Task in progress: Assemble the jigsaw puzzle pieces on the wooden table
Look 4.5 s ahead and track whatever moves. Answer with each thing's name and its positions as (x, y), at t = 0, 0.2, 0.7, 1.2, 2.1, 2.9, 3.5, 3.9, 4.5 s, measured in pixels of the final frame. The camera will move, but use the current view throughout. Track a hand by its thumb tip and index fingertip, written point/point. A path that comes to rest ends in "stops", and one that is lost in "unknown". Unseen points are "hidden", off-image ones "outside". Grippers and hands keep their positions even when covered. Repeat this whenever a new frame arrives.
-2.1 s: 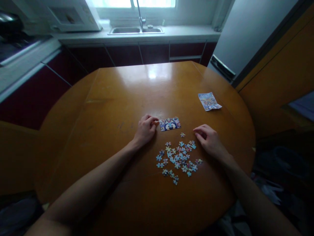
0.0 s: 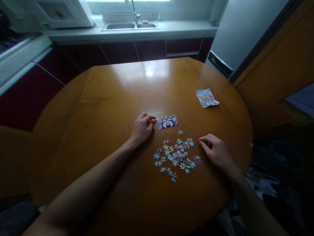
right hand: (201, 143)/(199, 144) (201, 140)/(200, 142) (201, 140)/(200, 143) (201, 140)/(200, 143) (201, 141)/(200, 143) (201, 141)/(200, 143) (202, 142)/(200, 144) (202, 154)/(200, 153) (192, 169)/(191, 164)

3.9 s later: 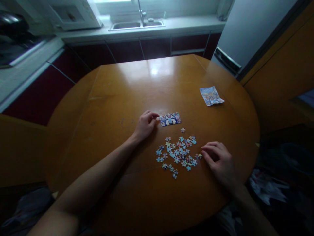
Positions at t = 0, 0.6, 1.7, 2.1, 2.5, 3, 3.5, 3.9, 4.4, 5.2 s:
blue and yellow puzzle piece: (188, 168) (188, 168) (185, 170) (183, 171) (183, 174) stops
right hand: (204, 151)/(202, 150) (193, 166)/(192, 161) (195, 169)/(189, 169) (193, 169)/(186, 166) (194, 165)/(189, 163) (204, 153)/(201, 151) (206, 150)/(203, 149) stops

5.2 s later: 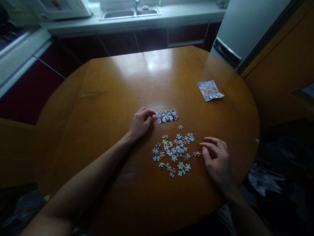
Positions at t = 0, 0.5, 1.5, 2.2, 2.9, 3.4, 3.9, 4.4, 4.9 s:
right hand: (205, 147)/(201, 147) (202, 148)/(199, 147) (199, 147)/(195, 141) (188, 137)/(183, 139) (188, 130)/(186, 133) (185, 119)/(184, 120) (186, 124)/(189, 126) (190, 133)/(192, 128) (187, 143)/(191, 135)

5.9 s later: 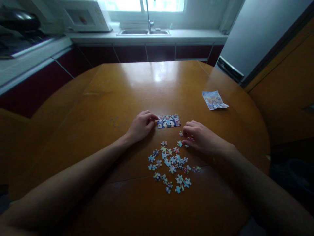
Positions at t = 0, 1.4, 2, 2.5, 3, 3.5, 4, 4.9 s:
dark multicolored puzzle piece: (188, 169) (188, 169) (188, 169) (188, 169) (188, 169) (187, 167) (180, 134) (160, 108)
right hand: (182, 142)/(185, 141) (176, 159)/(185, 154) (177, 156)/(181, 158) (181, 151)/(183, 151) (186, 153)/(188, 158) (189, 171)/(190, 173) (182, 136)/(179, 136) (159, 108)/(160, 108)

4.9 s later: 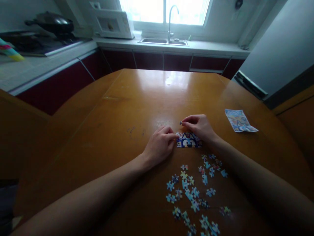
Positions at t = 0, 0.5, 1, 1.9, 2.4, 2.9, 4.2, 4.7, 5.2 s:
dark multicolored puzzle piece: (182, 123) (177, 131) (177, 130) (180, 131) stops
pink puzzle piece: (202, 169) (202, 169) (202, 169) (202, 169) (202, 169) (202, 169) (198, 132) (181, 131) (181, 131)
left hand: (174, 139)/(180, 140) (174, 138)/(180, 140) (175, 138)/(180, 139) (174, 135)/(177, 132) (176, 136)/(180, 133) (179, 135)/(180, 130) (173, 141)/(182, 137) stops
right hand: (182, 124)/(182, 123) (179, 131)/(177, 132) (179, 130)/(179, 131) (186, 125)/(181, 132) (212, 112)/(205, 114) (216, 142)/(210, 144) (197, 131)/(198, 132) (183, 130)/(182, 131) (182, 130)/(181, 130)

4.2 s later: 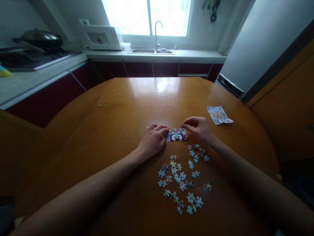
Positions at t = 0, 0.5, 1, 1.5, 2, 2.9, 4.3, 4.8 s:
pink puzzle piece: (182, 126) (169, 128) (170, 128) (171, 128) stops
right hand: (181, 126)/(182, 126) (170, 127)/(170, 128) (170, 127)/(170, 127) (175, 125)/(171, 128) (193, 114)/(187, 115) (203, 125)/(197, 127) (203, 129)/(197, 130) (202, 131)/(196, 133)

